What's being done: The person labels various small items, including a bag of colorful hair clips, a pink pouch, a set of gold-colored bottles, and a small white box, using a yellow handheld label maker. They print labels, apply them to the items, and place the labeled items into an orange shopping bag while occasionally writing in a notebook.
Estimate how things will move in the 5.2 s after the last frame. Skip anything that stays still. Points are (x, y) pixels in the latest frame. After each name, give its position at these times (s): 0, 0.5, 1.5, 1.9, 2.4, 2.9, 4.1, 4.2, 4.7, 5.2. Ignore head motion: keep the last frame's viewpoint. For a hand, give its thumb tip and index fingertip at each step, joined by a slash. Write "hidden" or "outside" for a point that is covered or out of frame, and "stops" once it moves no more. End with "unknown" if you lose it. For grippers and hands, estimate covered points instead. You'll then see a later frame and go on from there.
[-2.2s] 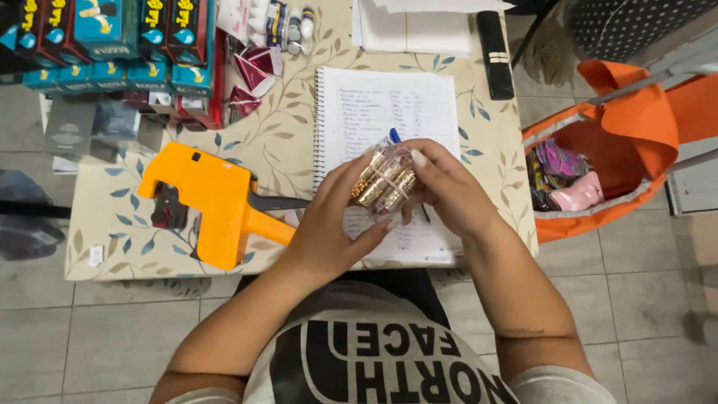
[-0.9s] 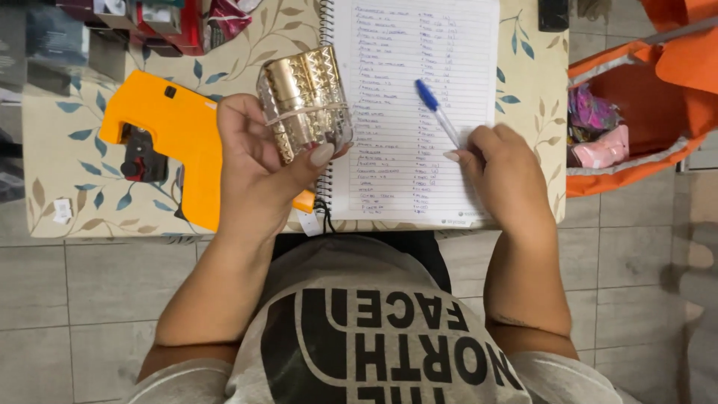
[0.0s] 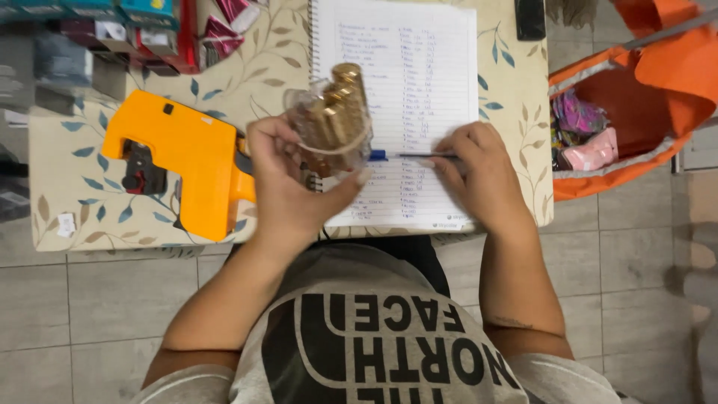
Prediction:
bundle of gold tubes: (331, 121) (372, 113) stops
blue-capped ballpoint pen: (406, 156) (409, 160) (422, 160) stops
yellow label gun: (188, 159) (188, 159) (178, 162) (249, 203) (351, 192) (323, 165) (331, 152) stops
left hand: (359, 176)/(295, 131) (372, 144)/(371, 81) (161, 232)/(153, 218) (177, 169)/(167, 138) (286, 58)/(342, 85) (279, 59)/(334, 71) (291, 51)/(335, 65) (291, 53)/(334, 67) stops
right hand: (431, 159)/(439, 149) (430, 160)/(435, 150) (254, 203)/(255, 150) (321, 251)/(310, 218) (459, 195)/(427, 141) (399, 93)/(387, 105) (436, 124)/(403, 118) (430, 125)/(407, 121) (435, 130)/(404, 119) (437, 132)/(405, 121)

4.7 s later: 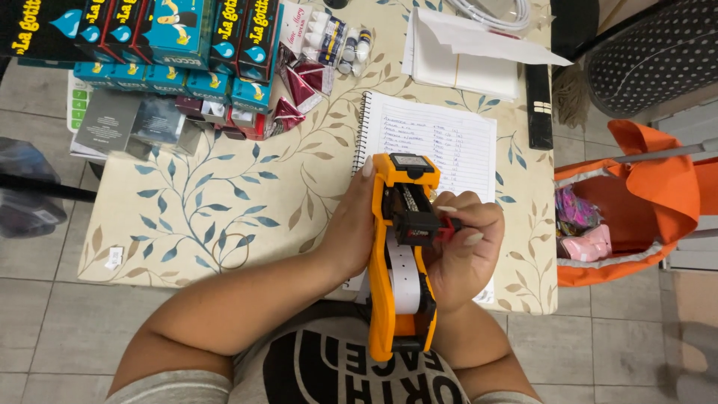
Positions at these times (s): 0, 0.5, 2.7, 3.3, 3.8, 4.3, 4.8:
yellow label gun: (403, 247) (403, 247) (439, 292) (439, 301) (432, 309) (474, 327) (465, 346)
white price sticker: hidden hidden (335, 236) (285, 250) (260, 226) (376, 223) (389, 226)
white price sticker: hidden hidden (388, 233) (347, 248) (318, 219) (407, 240) (423, 250)
white price sticker: hidden hidden hidden (389, 251) (365, 248) (422, 270) (436, 281)
white price sticker: hidden hidden hidden hidden (382, 258) (419, 303) hidden
left hand: (366, 154)/(386, 158) (367, 155)/(386, 157) (355, 334)/(329, 249) (334, 367)/(288, 219) (308, 337)/(263, 207) (377, 311)/(381, 209) (350, 325)/(405, 206)
right hand: (481, 233)/(452, 217) (483, 235)/(452, 219) (452, 301)/(457, 307) (451, 319)/(438, 320) (443, 346)/(426, 338) (490, 307)/(434, 305) (511, 315)/(432, 310)

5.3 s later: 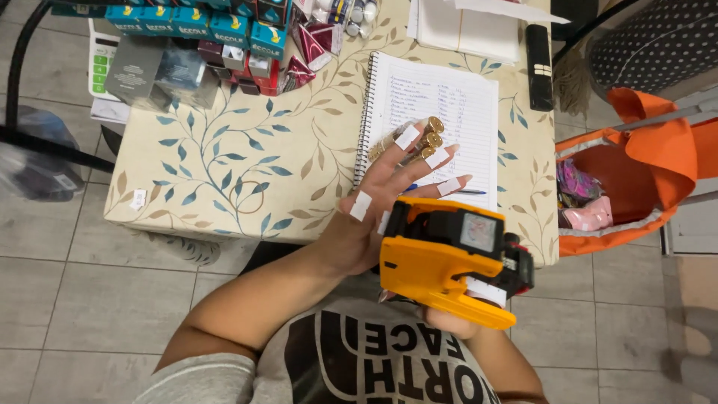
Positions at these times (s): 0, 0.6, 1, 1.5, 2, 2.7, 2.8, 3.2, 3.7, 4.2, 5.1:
yellow label gun: (445, 260) (443, 242) (425, 249) (386, 251) (219, 167) (232, 179) stops
white price sticker: (407, 137) (385, 120) (392, 124) (185, 104) (167, 195) (381, 213) (394, 211) (414, 179) (429, 155) stops
white price sticker: (438, 157) (419, 142) (425, 145) (234, 106) (207, 195) (394, 223) (407, 220) hidden hidden hidden (423, 177)
white price sticker: (449, 186) (433, 169) (436, 172) (263, 123) (233, 211) hidden hidden hidden (385, 189) (380, 186) hidden
white price sticker: hidden hidden hidden (280, 145) (246, 242) hidden hidden hidden hidden hidden hidden
white price sticker: (360, 205) (340, 187) (352, 198) (141, 199) (125, 258) (342, 277) (363, 277) (380, 263) (364, 231) (359, 220) (350, 218)
white price sticker: (385, 222) (383, 208) (299, 211) (173, 216) (140, 283) hidden hidden hidden hidden hidden hidden
left hand: (356, 202)/(419, 126) (326, 186)/(401, 112) (332, 197)/(407, 118) (118, 199)/(217, 89) (87, 258)/(211, 185) (340, 287)/(391, 225) (365, 288)/(403, 224) (381, 272)/(409, 195) (364, 230)/(398, 173) (361, 215)/(392, 169) (343, 207)/(395, 176)
right hand: (454, 264)/(419, 258) (422, 292)/(393, 262) (427, 301)/(392, 271) (405, 298)/(390, 260) (270, 225)/(275, 198) (389, 230)/(401, 222) (398, 229)/(409, 223) (459, 202)/(457, 216) (431, 152)/(437, 156) (426, 151)/(447, 141) (432, 170)/(435, 171)

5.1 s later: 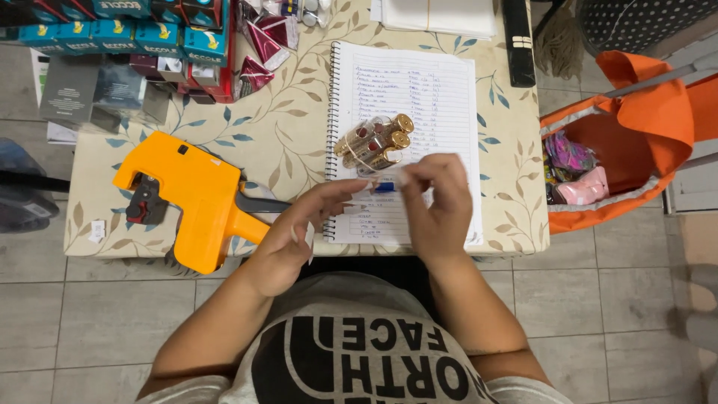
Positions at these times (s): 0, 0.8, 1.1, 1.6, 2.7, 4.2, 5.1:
bundle of gold tubes: (374, 143) (374, 143) (377, 146) (379, 145) (375, 141) (382, 147) (369, 123)
white price sticker: (392, 177) (419, 142) (402, 137) (402, 140) (402, 141) (402, 141) hidden
white price sticker: hidden hidden hidden hidden (386, 186) (402, 119) hidden
white price sticker: (310, 236) hidden hidden hidden (317, 255) hidden hidden
left hand: (295, 228)/(358, 182) (330, 226)/(363, 168) (329, 203)/(348, 147) (342, 207)/(349, 138) (312, 266)/(369, 166) (401, 214)/(382, 141) (327, 201)/(326, 120)
right hand: (402, 168)/(405, 169) (418, 141)/(429, 143) (401, 133)/(410, 139) (401, 135)/(422, 127) (389, 191)/(392, 191) (402, 114)/(394, 108) (375, 145)/(375, 108)

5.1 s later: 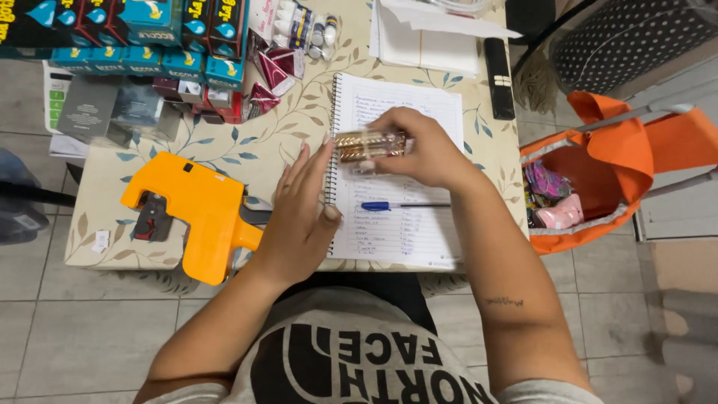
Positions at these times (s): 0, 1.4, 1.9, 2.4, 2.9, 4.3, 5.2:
bundle of gold tubes: (370, 146) (389, 158) (389, 158) (389, 158) (386, 162) (376, 159) (379, 160)
white price sticker: hidden (381, 254) (380, 272) (437, 212) (419, 161) (400, 161) (397, 165)
left hand: (336, 213)/(332, 142) (383, 259)/(387, 169) (383, 284)/(391, 185) (371, 268)/(376, 171) (379, 221)/(366, 161) (386, 233)/(385, 178) (386, 234)/(382, 174)
right hand: (374, 167)/(374, 133) (382, 238)/(371, 259) (373, 262)/(371, 278) (436, 217)/(430, 219) (422, 153)/(428, 166) (409, 154)/(417, 178) (401, 163)/(406, 177)

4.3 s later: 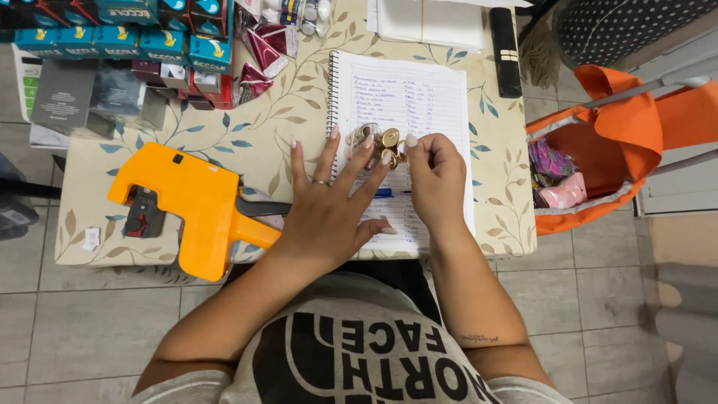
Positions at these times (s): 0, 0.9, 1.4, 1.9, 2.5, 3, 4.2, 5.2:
white price sticker: hidden hidden hidden hidden hidden hidden (382, 187) (390, 132)
white price sticker: hidden hidden hidden (387, 239) (405, 214) (390, 154) stops
left hand: (390, 223)/(387, 165) (389, 224)/(384, 161) (352, 203)/(356, 135) (381, 225)/(376, 156) (362, 212)/(360, 148) (373, 186)/(374, 141) (305, 218)/(325, 130) (372, 189)/(390, 164)
right hand: (412, 138)/(421, 164) (404, 149)/(410, 163) (419, 192)/(409, 199) (391, 227)/(383, 227) (406, 205)/(401, 200) (397, 163)/(392, 167) (394, 186)/(392, 171) (393, 129)/(403, 132)

